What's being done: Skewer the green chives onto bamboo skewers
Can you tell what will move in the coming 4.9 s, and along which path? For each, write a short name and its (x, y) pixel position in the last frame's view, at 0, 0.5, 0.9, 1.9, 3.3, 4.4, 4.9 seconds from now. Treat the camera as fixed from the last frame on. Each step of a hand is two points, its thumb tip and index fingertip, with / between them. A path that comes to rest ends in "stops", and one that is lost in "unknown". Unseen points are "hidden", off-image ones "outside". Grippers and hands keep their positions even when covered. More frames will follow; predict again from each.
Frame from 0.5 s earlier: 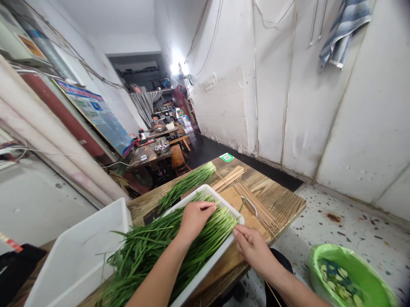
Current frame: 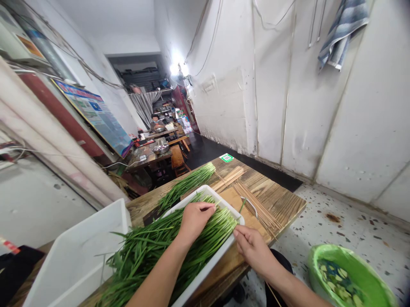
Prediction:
left hand: (215, 207)/(217, 206) (215, 207)/(217, 206) (215, 207)/(217, 206) (215, 208)/(218, 206) (216, 206)/(218, 206) (217, 207)/(219, 207) (201, 201)/(205, 200)

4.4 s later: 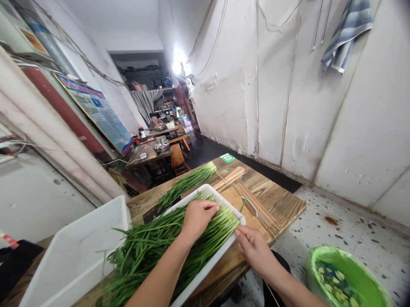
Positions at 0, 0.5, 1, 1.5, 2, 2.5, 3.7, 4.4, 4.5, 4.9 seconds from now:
left hand: (218, 207)/(220, 206) (203, 200)/(207, 199) (202, 202)/(204, 203) (204, 210)/(208, 204) (209, 205)/(211, 202) (211, 206)/(216, 201) (215, 205)/(218, 204) (217, 209)/(220, 207) (218, 212)/(223, 211) (202, 201)/(204, 205)

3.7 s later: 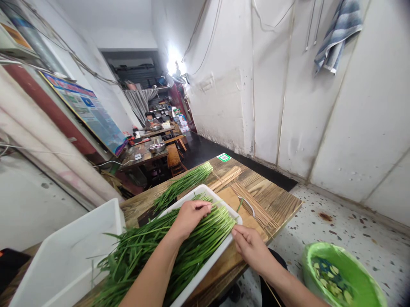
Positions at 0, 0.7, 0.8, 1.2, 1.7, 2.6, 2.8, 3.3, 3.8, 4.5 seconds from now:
left hand: (212, 206)/(215, 205) (213, 209)/(217, 208) (215, 213)/(219, 212) (198, 202)/(200, 205) (198, 204)/(202, 204) (204, 202)/(208, 203) (207, 204)/(211, 204) (211, 206)/(216, 202) (213, 207)/(216, 203) (213, 209)/(217, 205)

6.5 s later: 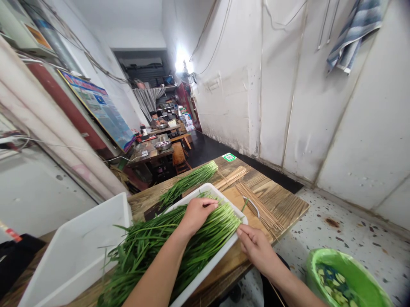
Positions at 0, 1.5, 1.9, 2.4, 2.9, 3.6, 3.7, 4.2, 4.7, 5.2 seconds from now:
left hand: (218, 205)/(221, 203) (218, 205)/(220, 202) (218, 206)/(220, 202) (217, 207)/(220, 203) (218, 207)/(220, 204) (219, 208)/(219, 214) (219, 209)/(219, 217) (219, 210)/(219, 218) (219, 211)/(217, 215) (221, 213)/(217, 214)
right hand: (236, 229)/(241, 243) (235, 229)/(243, 243) (236, 229)/(244, 243) (235, 229)/(241, 242) (235, 228)/(243, 241) (239, 232)/(233, 243) (239, 233)/(233, 244) (235, 234)/(232, 245) (235, 226)/(231, 238) (234, 225)/(233, 237)

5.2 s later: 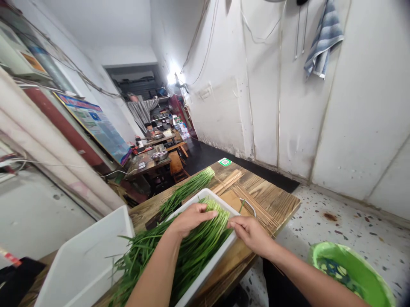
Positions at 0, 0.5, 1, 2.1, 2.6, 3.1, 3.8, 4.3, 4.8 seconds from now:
bamboo skewer: (228, 223) (184, 216) (197, 239) (177, 241) (157, 142) (143, 50) (125, 9) hidden (97, 136)
bunch of green chives: (195, 242) (181, 231) (189, 222) (165, 226) (147, 170) (137, 116) (120, 107) (125, 153) (121, 189)
left hand: (217, 214)/(215, 215) (193, 214)/(199, 209) (189, 250)/(197, 231) (214, 214)/(206, 196) (212, 217)/(197, 208) (202, 238)/(203, 219) (184, 238)/(190, 233) (101, 150)/(60, 104) (134, 167)/(146, 167)
right hand: (230, 223)/(230, 235) (198, 207)/(199, 205) (195, 197)/(207, 198) (176, 183)/(183, 182) (145, 108)/(137, 99) (120, 22)/outside outside (105, 114)/(110, 128) (169, 160)/(168, 168)

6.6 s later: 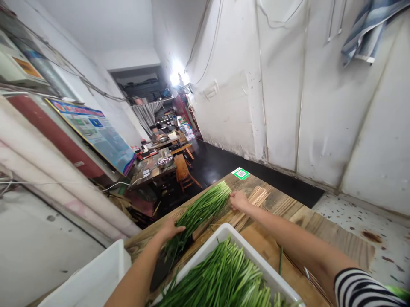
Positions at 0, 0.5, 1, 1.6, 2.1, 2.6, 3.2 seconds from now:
bamboo skewer: (231, 195) (240, 206) stops
bamboo skewer: hidden hidden hidden (309, 243) (314, 277) outside outside
left hand: (185, 227)/(183, 219) (180, 252)/(181, 232) outside outside/(218, 265) outside/(234, 272) outside (259, 302)/(255, 281)

